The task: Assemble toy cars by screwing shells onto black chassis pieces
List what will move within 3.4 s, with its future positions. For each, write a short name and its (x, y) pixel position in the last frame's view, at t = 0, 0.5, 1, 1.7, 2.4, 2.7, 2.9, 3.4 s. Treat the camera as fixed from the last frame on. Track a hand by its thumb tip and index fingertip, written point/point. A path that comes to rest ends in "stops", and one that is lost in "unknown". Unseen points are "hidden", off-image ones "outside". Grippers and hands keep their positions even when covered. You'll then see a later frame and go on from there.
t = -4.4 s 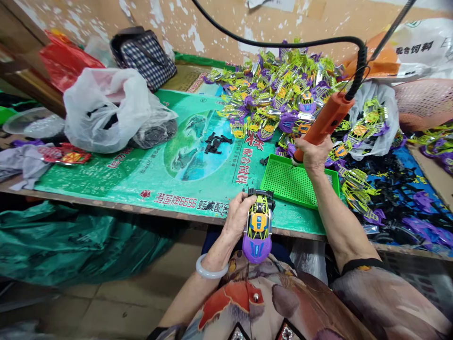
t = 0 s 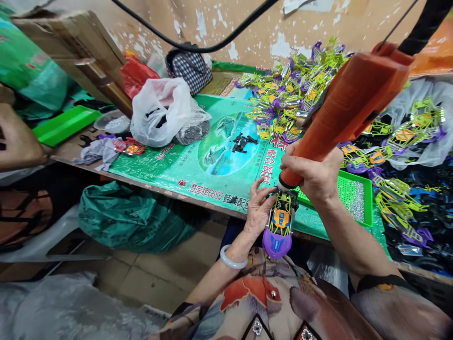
orange electric screwdriver: (341, 115) (348, 120) (357, 121) (361, 119) (341, 122) (326, 127) (324, 126) (309, 133)
left hand: (275, 198)/(276, 191) (275, 195)/(278, 196) (272, 194)/(276, 197) (274, 194)/(277, 195) (278, 199)/(273, 186) (280, 199)/(273, 186) (281, 202)/(270, 186) (278, 203)/(264, 185)
right hand: (282, 154)/(290, 145) (283, 157)/(293, 157) (287, 156)/(295, 159) (290, 152)/(297, 158) (286, 153)/(295, 156) (277, 155)/(290, 159) (277, 155)/(289, 155) (272, 159)/(281, 143)

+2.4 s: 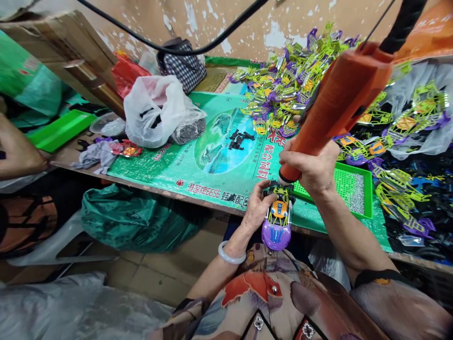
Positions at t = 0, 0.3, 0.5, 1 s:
orange electric screwdriver: (334, 111) (318, 118) (316, 117) (302, 126)
right hand: (278, 148)/(288, 150) (269, 150)/(284, 153) (269, 150)/(283, 150) (265, 155)/(273, 138)

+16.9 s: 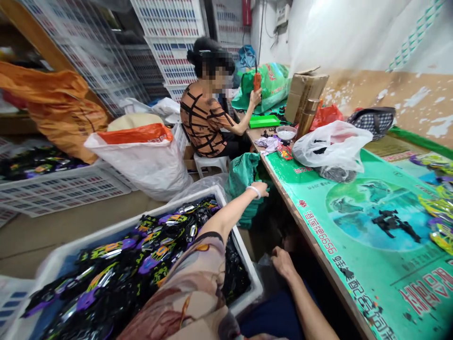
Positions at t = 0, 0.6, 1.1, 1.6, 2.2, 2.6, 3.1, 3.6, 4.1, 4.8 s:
green woven sack: (246, 184) (251, 199) (254, 206) (252, 200) (251, 192) stops
black toy car chassis: hidden hidden hidden hidden hidden hidden hidden (219, 249) (266, 278) (274, 270)
left hand: (269, 194)/(265, 190) (249, 242)/(250, 246) (239, 243)/(239, 245) (258, 180)/(258, 185) (254, 145)/(252, 150) (236, 182)/(240, 180) (224, 236)/(218, 223) (209, 246)/(225, 252) (254, 270)/(267, 277) (242, 269)/(237, 256)
right hand: (275, 258)/(272, 255) (275, 212)/(273, 220) (281, 238)/(286, 249) (237, 215)/(236, 207) (269, 250)/(269, 250) (262, 243)/(268, 241) (263, 283)/(261, 279) (260, 277)/(257, 271) (274, 301)/(273, 265) (278, 289)/(281, 263)

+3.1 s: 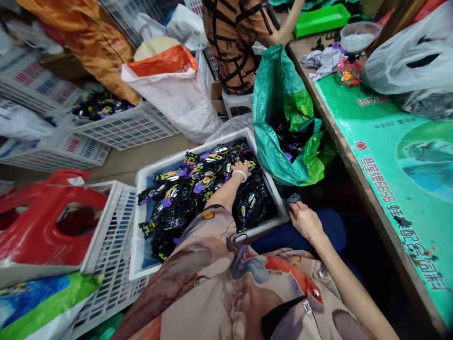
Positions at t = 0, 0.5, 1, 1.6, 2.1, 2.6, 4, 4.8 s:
black toy car chassis: hidden (253, 181) (299, 208) (306, 204) (315, 205) (316, 206) (341, 232) (342, 234)
black toy car chassis: hidden hidden hidden hidden hidden hidden (312, 228) (309, 217)
left hand: (255, 173)/(249, 162) (244, 177)/(258, 184) (286, 201)/(299, 208) (271, 201)/(266, 191) (266, 203)/(268, 196) unknown
right hand: (291, 212)/(289, 210) (290, 208)/(287, 203) (308, 225)/(308, 199) (310, 218)/(314, 200) (316, 223)/(322, 202) (319, 224)/(324, 202) (339, 239)/(340, 232) (337, 244)/(336, 233)

